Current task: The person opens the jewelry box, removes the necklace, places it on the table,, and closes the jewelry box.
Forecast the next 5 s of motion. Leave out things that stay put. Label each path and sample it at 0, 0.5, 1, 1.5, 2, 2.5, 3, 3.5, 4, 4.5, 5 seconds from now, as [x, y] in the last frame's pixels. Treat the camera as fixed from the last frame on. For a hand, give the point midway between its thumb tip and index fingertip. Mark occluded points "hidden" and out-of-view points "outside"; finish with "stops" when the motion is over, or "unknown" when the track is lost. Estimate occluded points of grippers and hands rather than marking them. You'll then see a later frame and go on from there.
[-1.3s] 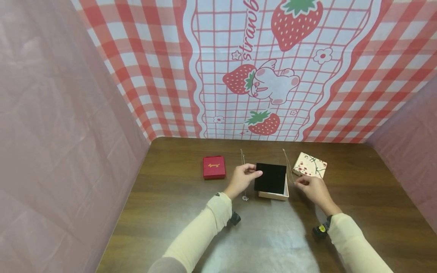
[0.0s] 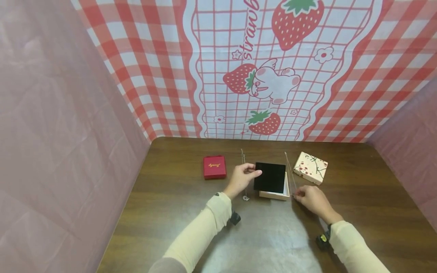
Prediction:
thin chain necklace: [291, 174] [292, 174] [291, 175] [288, 164] stops
right hand: [298, 196] [299, 197] [299, 196] [302, 186] [298, 181] [289, 178] [283, 180] [282, 179] [283, 181] [287, 181] [289, 181]

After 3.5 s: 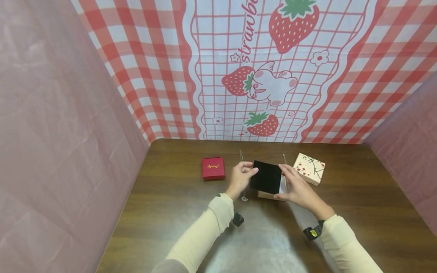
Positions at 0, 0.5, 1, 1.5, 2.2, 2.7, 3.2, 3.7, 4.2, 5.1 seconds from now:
black square foam insert: [266, 177] [268, 178] [271, 179] [274, 181] [273, 182] stops
left hand: [259, 167] [261, 167] [264, 170] [266, 175] [265, 177] [266, 176] [267, 177] [268, 179] [269, 181] [269, 185]

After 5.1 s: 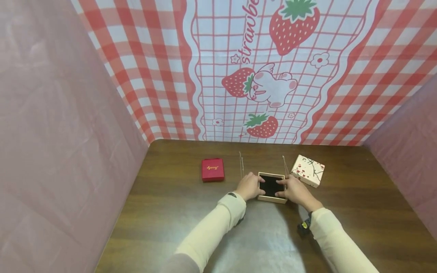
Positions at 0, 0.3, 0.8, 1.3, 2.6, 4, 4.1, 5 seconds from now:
right hand: [279, 188] [279, 188] [279, 188] [279, 187] [298, 171] [310, 170] [310, 171] [312, 168]

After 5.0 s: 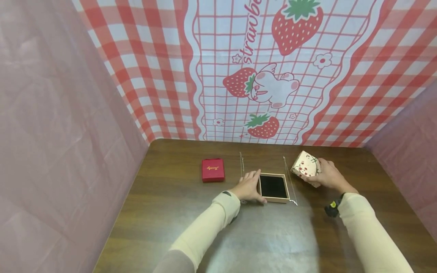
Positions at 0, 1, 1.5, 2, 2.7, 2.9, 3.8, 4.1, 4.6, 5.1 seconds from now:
cream floral box lid: [307, 167] [288, 169] [280, 178] [275, 181] [273, 183] [273, 183] [273, 184] stops
cream jewelry box base: [274, 188] [274, 189] hidden hidden hidden [273, 199] stops
right hand: [313, 169] [296, 171] [288, 177] [283, 181] [281, 183] [280, 182] [280, 184] stops

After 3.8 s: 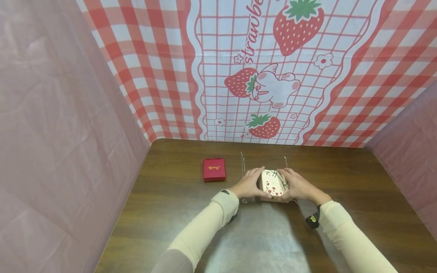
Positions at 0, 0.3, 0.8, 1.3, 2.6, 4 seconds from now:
cream jewelry box base: [274, 199] [274, 200] [274, 201] [274, 201] [272, 199] [269, 189]
right hand: [281, 184] [281, 184] [281, 187] [281, 186] [280, 185] [276, 176]

